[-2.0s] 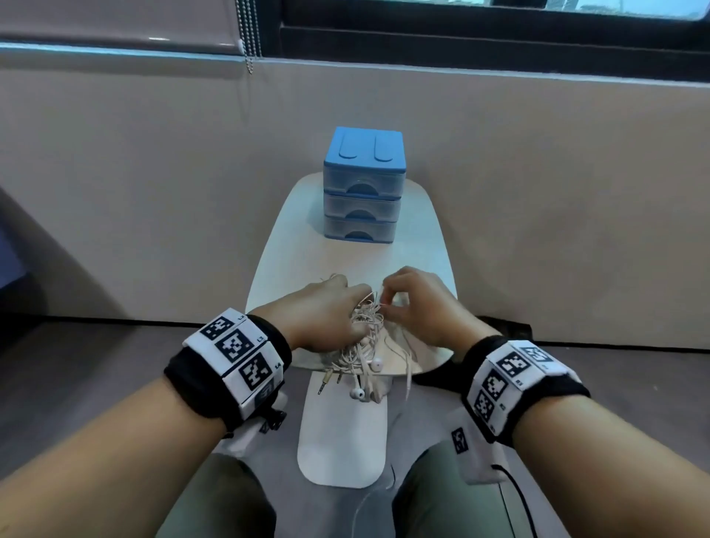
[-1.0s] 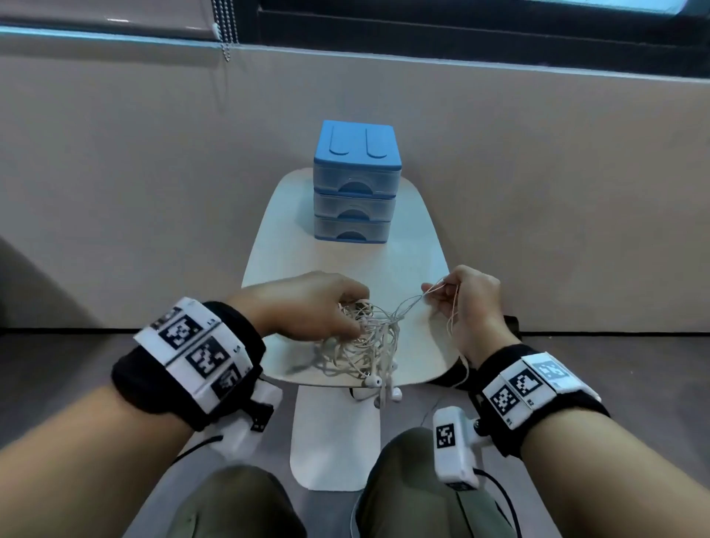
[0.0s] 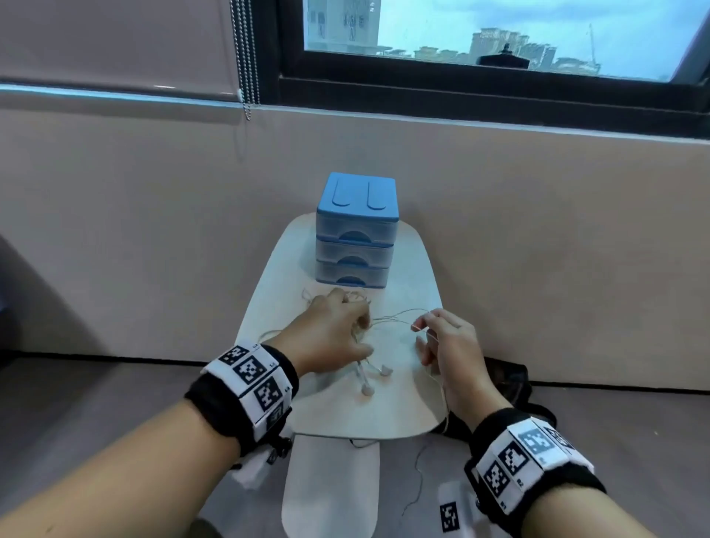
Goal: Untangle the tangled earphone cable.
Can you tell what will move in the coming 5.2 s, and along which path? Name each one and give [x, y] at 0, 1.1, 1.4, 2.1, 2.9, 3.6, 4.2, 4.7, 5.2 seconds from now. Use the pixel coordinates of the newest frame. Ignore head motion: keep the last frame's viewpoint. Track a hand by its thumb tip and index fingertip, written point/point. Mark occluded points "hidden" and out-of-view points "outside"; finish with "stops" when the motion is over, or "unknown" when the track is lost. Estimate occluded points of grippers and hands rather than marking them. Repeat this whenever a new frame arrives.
tangled bundle of white earphones: [362, 333] [359, 347] [353, 357] [348, 376] [352, 372] [358, 367] [371, 373] [355, 372] [356, 377]
left hand: [368, 350]/[368, 332] [341, 318]/[345, 323] [335, 329]/[343, 331] [343, 366]/[346, 353] [332, 359]/[346, 345] [365, 359]/[344, 309] [381, 365]/[376, 355] [362, 362]/[362, 343] [372, 352]/[365, 352]
right hand: [427, 320]/[418, 331] [483, 239]/[481, 246] [398, 319]/[422, 307] [399, 359]/[401, 349] [430, 361]/[443, 365] [382, 349]/[391, 358] [392, 346]/[394, 350] [373, 346]/[376, 351] [380, 342]/[379, 351]

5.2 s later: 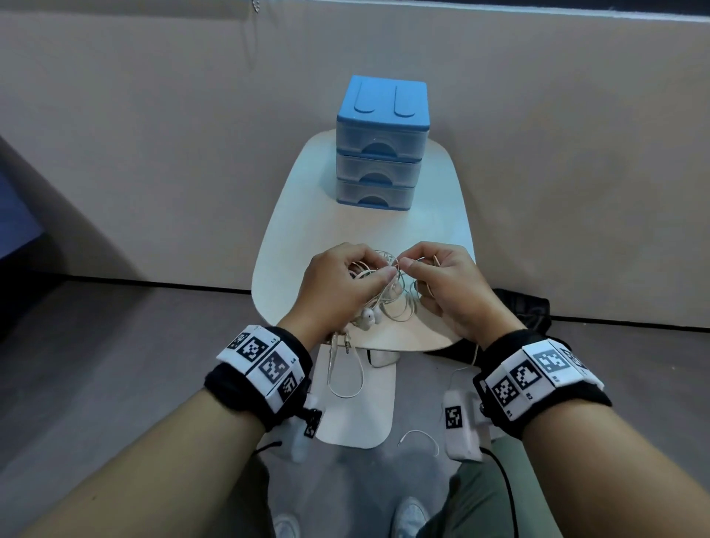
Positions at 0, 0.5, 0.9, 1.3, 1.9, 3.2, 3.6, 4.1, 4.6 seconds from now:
left hand: [395, 269]/[387, 270] [404, 270]/[392, 267] [403, 259]/[397, 263] [401, 271]/[409, 256] [386, 255]/[407, 253] [394, 253]/[407, 254] [399, 258]/[398, 253] [398, 264]/[404, 259] [413, 252]/[412, 242]
right hand: [403, 261]/[401, 269] [408, 254]/[407, 264] [413, 252]/[413, 261] [423, 249]/[425, 257] [412, 255]/[411, 257] [415, 267]/[412, 260] [412, 256]/[409, 260] [416, 257]/[416, 260] [419, 255]/[418, 259]

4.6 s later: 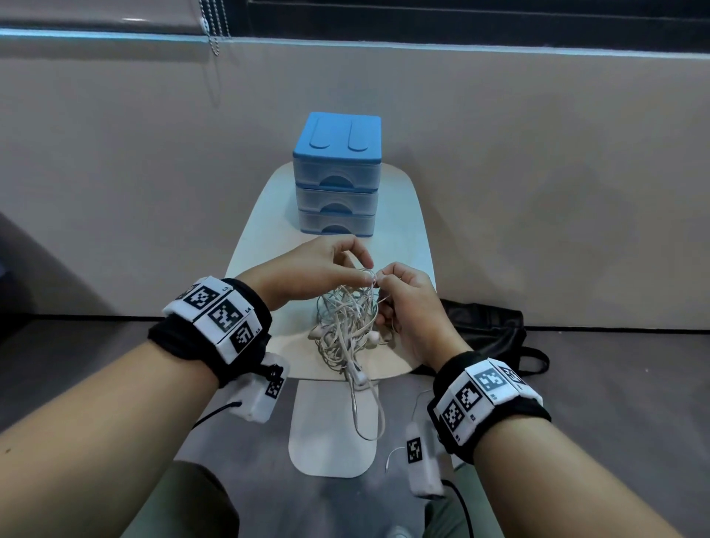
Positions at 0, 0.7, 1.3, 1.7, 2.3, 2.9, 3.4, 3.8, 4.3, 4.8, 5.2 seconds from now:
tangled bundle of white earphones: [345, 327] [346, 327] [334, 321] [315, 313] [318, 319] [326, 316] [339, 311] [345, 289] [349, 301] [340, 301] [343, 310]
left hand: [369, 280]/[369, 270] [353, 288]/[351, 279] [328, 294]/[299, 284] [293, 287]/[293, 277] [300, 289]/[303, 286] [317, 279]/[321, 278] [340, 280]/[338, 242] [335, 261]/[336, 255] [345, 269]/[331, 260] [335, 255]/[346, 256] [343, 257]/[344, 268]
right hand: [379, 282]/[377, 286] [387, 282]/[387, 288] [388, 272]/[387, 277] [425, 212]/[421, 216] [333, 289]/[329, 295] [369, 256]/[352, 261] [355, 223]/[355, 240] [405, 184]/[398, 206] [391, 207]/[390, 211] [378, 262]/[365, 259] [367, 262]/[368, 268]

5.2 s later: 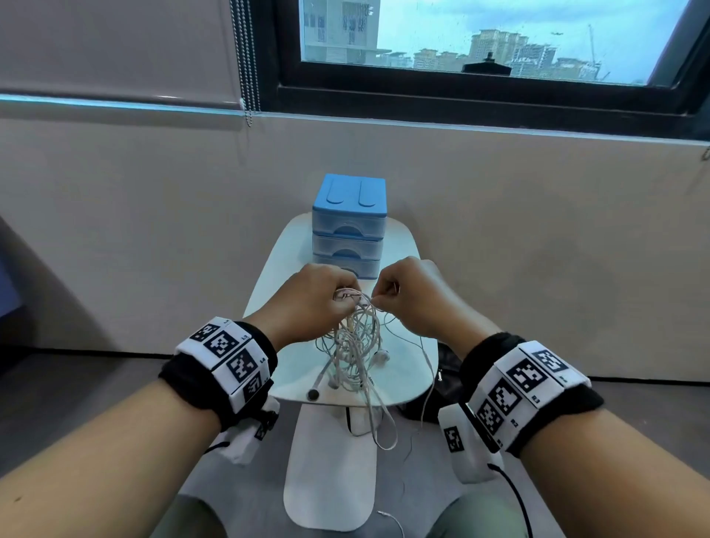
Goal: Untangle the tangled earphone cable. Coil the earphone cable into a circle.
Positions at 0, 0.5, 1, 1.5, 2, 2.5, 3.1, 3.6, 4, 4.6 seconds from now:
single white earphone cable: hidden hidden [414, 282] [411, 243] [389, 263] [386, 296] [395, 280] [422, 281] [414, 241] [407, 293]
left hand: [355, 295]/[356, 304] [347, 295]/[352, 304] [329, 307]/[336, 288] [384, 268]/[384, 283] [364, 257]/[371, 271] [326, 291]/[354, 289] [363, 323]/[342, 353] [299, 344]/[308, 373] [344, 368]/[337, 378] [358, 304]/[358, 355]
right hand: [376, 300]/[377, 304] [368, 296]/[373, 299] [392, 255]/[397, 263] [382, 217]/[387, 224] [368, 253]/[376, 257] [400, 314]/[385, 275] [380, 287]/[385, 289] [462, 250]/[454, 272] [430, 199]/[429, 241] [434, 288]/[425, 287]

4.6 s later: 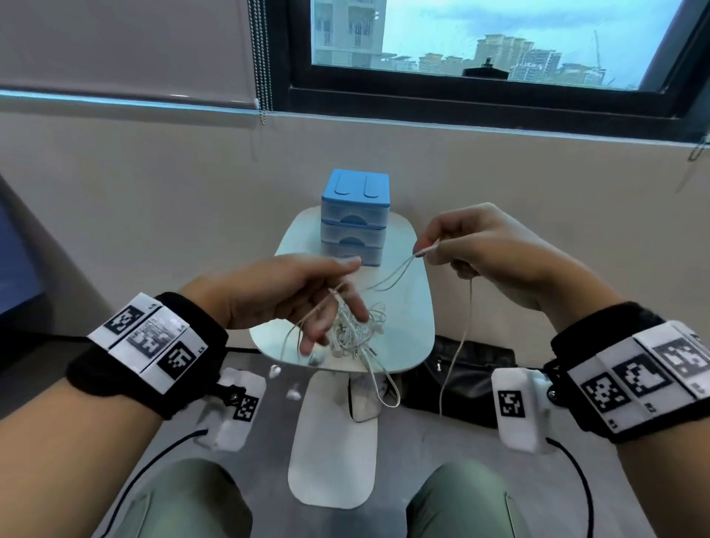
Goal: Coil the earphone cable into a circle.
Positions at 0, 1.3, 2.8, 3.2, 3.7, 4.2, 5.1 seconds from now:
single white earphone cable: [406, 263] [344, 241] [358, 227] [341, 237] [359, 207] [380, 229] [370, 239]
left hand: [364, 269]/[363, 317] [317, 189]/[339, 182] [356, 206]/[383, 220] [341, 198]/[358, 191] [351, 186]/[384, 195] [375, 208]/[396, 244] [366, 174]/[388, 246]
right hand: [429, 261]/[422, 260] [376, 275]/[377, 292] [383, 192]/[395, 215] [360, 290]/[372, 311] [387, 218]/[395, 245] [412, 196]/[415, 219] [373, 211]/[378, 215]

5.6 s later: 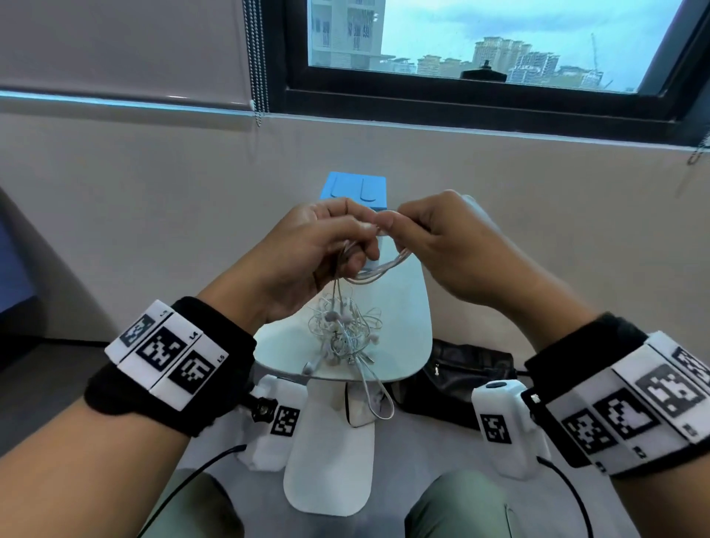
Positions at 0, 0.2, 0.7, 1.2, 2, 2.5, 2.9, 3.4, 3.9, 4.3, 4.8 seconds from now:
single white earphone cable: [373, 258] [369, 270] [387, 252] [376, 251] [368, 269] [369, 254] [373, 256] [373, 262] [363, 249] [355, 245] [335, 239]
left hand: [368, 231]/[376, 230] [372, 246]/[377, 250] [385, 224]/[388, 229] [368, 221]/[374, 230] [384, 247]/[376, 259] [376, 229]/[379, 229] [389, 236]/[391, 241] [379, 225]/[379, 249] [366, 217]/[365, 236] [344, 223]/[365, 220] [330, 216]/[348, 219]
right hand: [377, 213]/[415, 251] [392, 235]/[400, 258] [388, 247]/[385, 241] [384, 253]/[373, 223] [392, 238]/[388, 238] [383, 243]/[390, 218] [385, 264]/[388, 222] [396, 237]/[395, 238] [379, 239]/[396, 217] [383, 259]/[378, 219] [339, 238]/[349, 251]

